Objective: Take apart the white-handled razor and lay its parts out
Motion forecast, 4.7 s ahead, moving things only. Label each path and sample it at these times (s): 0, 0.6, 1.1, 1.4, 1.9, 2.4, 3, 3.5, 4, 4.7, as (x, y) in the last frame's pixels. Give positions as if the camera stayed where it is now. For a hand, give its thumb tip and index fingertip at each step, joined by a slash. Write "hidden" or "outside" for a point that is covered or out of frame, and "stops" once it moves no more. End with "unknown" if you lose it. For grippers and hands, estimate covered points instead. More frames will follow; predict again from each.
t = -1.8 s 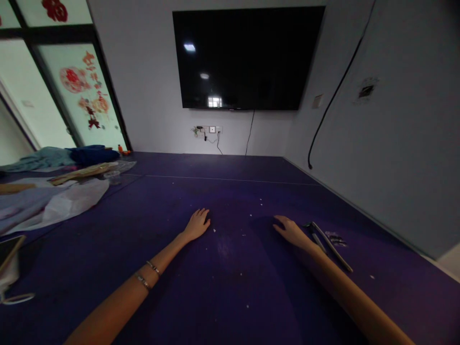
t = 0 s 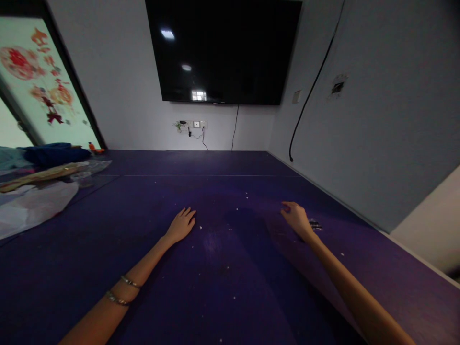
white and black razor handle: hidden (296, 224) (286, 213) (262, 211) (248, 214) (222, 228) (222, 226) stops
black razor blade head: hidden (289, 214) (278, 201) (254, 199) (242, 204) (220, 212) stops
white toothbrush: (307, 228) (307, 228) (307, 228) (307, 228) (307, 228) (307, 228) (304, 223) (269, 227) (234, 229) (233, 228)
left hand: (194, 218)/(195, 212) (194, 218)/(195, 212) (221, 210)/(223, 211) (259, 210)/(255, 220) (250, 212)/(246, 224) (223, 222)/(218, 227) (225, 229)/(217, 234) stops
right hand: (283, 210)/(281, 203) (300, 230)/(300, 233) (290, 221)/(289, 225) (267, 220)/(264, 222) (256, 224)/(257, 226) (304, 224)/(305, 232) (310, 233)/(315, 240) (269, 231)/(273, 240) (234, 230)/(238, 234) (231, 229)/(235, 233)

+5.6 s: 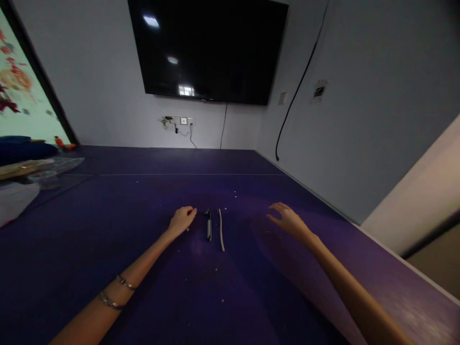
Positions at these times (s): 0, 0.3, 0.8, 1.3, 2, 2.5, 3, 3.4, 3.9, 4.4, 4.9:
clear pack of spare razor cartridges: (297, 220) (297, 220) (298, 221) (298, 218) (239, 218) (232, 220) stops
left hand: (196, 209)/(194, 219) (188, 207)/(187, 214) (188, 207)/(186, 214) (188, 208)/(187, 215) (189, 209)/(188, 217) (189, 209)/(189, 217) (189, 209)/(189, 217) (189, 209)/(188, 217) (184, 208)/(185, 211) (182, 212)/(181, 206) (182, 212)/(181, 205)
right hand: (270, 215)/(269, 211) (300, 220)/(301, 212) (304, 226)/(295, 212) (306, 225)/(292, 211) (243, 223)/(239, 210) (237, 225)/(230, 212) (235, 226)/(230, 213) (235, 225)/(231, 212) (258, 215)/(255, 209) (264, 217)/(261, 212) unknown

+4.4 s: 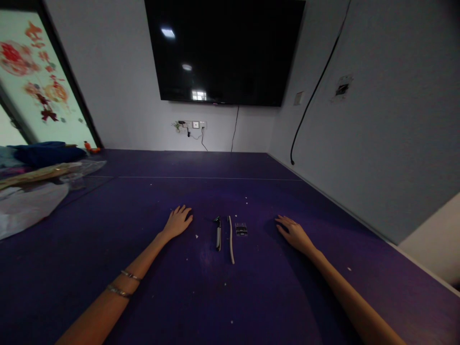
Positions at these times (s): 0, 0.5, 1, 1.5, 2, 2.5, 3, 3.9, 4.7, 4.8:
white and black razor handle: (218, 236) (218, 236) (218, 236) (218, 236) (197, 220) (193, 221) (193, 222) (217, 216) (218, 221) (218, 221)
black razor blade head: (217, 219) (217, 219) (217, 219) (218, 220) (205, 209) (201, 211) (201, 215) hidden hidden hidden
left hand: (192, 216)/(191, 209) (191, 216)/(191, 209) (209, 221)/(207, 222) (222, 232)/(216, 234) (203, 214)/(204, 217) (199, 209)/(197, 220) (200, 210)/(196, 221) (221, 215)/(219, 211) (223, 222)/(221, 219) (223, 222)/(221, 219)

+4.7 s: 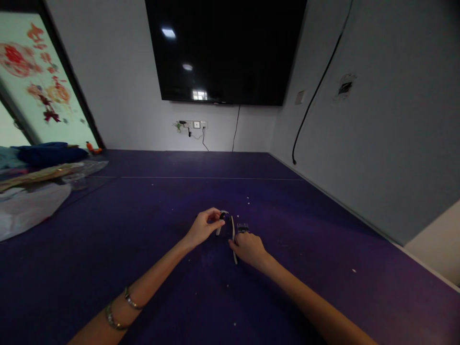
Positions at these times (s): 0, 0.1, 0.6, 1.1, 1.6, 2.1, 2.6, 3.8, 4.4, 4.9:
white and black razor handle: (221, 221) (221, 222) (222, 221) (224, 224) (228, 227) (222, 228) (229, 228) stops
white toothbrush: (234, 240) (235, 239) (257, 216) (256, 220) (259, 218) (256, 223) (258, 220) (259, 221) stops
left hand: (225, 222)/(223, 219) (225, 222)/(223, 219) (228, 226)/(224, 224) (231, 231)/(227, 228) (233, 232)/(229, 229) stops
right hand: (231, 240)/(238, 246) (234, 240)/(238, 247) (259, 219)/(251, 216) (260, 221)/(253, 218) (263, 221)/(256, 216) (263, 223)/(256, 217) stops

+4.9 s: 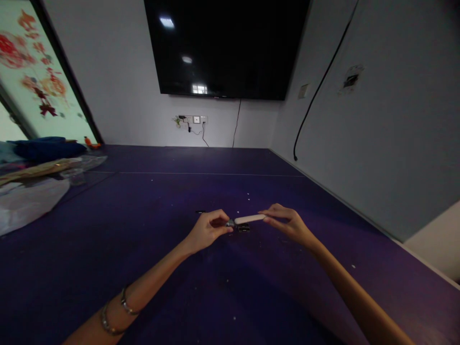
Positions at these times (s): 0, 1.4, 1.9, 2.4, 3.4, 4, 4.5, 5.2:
white and black razor handle: (227, 224) (229, 227) (228, 226) (228, 225) (218, 209) (219, 211) stops
white toothbrush: (262, 218) (259, 216) (261, 219) (264, 217) (241, 232) (240, 244) (242, 237) (238, 250)
left hand: (234, 230)/(230, 227) (234, 231)/(231, 229) (234, 231)/(231, 229) (234, 230)/(231, 226) (220, 211)/(223, 214) (223, 214)/(225, 214) (224, 215)/(227, 216) (225, 217)/(227, 216)
right hand: (265, 221)/(257, 214) (263, 220)/(256, 214) (264, 221)/(256, 214) (268, 219)/(261, 214) (241, 224)/(239, 236) (240, 230)/(236, 243) (241, 227)/(238, 239) (239, 234)/(235, 247)

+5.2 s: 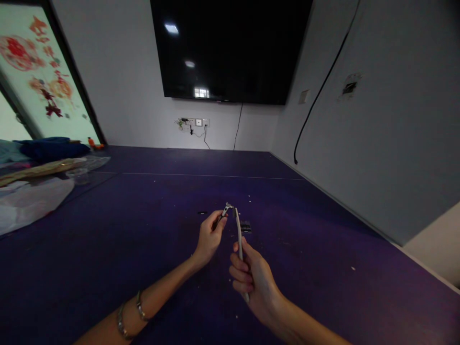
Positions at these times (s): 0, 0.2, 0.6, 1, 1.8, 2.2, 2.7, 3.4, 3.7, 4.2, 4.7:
white and black razor handle: (224, 214) (226, 216) (227, 217) (224, 214) (228, 226) (230, 229) (233, 232) (230, 234) (230, 232) (230, 234) (228, 237)
white toothbrush: (240, 249) (243, 240) (242, 240) (246, 236) (256, 217) (253, 219) (253, 222) (251, 224) (259, 221) (256, 225) (251, 230)
left hand: (228, 218)/(229, 217) (229, 220)/(231, 219) (231, 222)/(232, 220) (228, 216)/(231, 217) (230, 221)/(234, 230) (232, 227)/(234, 237) (235, 230)/(235, 240) (232, 226)/(233, 242) stops
right hand: (241, 234)/(237, 247) (242, 231)/(238, 243) (242, 230)/(238, 242) (248, 230)/(242, 239) (255, 214)/(256, 226) (253, 216)/(253, 229) (252, 219)/(251, 231) (253, 221)/(253, 227) (257, 221)/(258, 225) (257, 223)/(256, 228) (255, 225)/(255, 231)

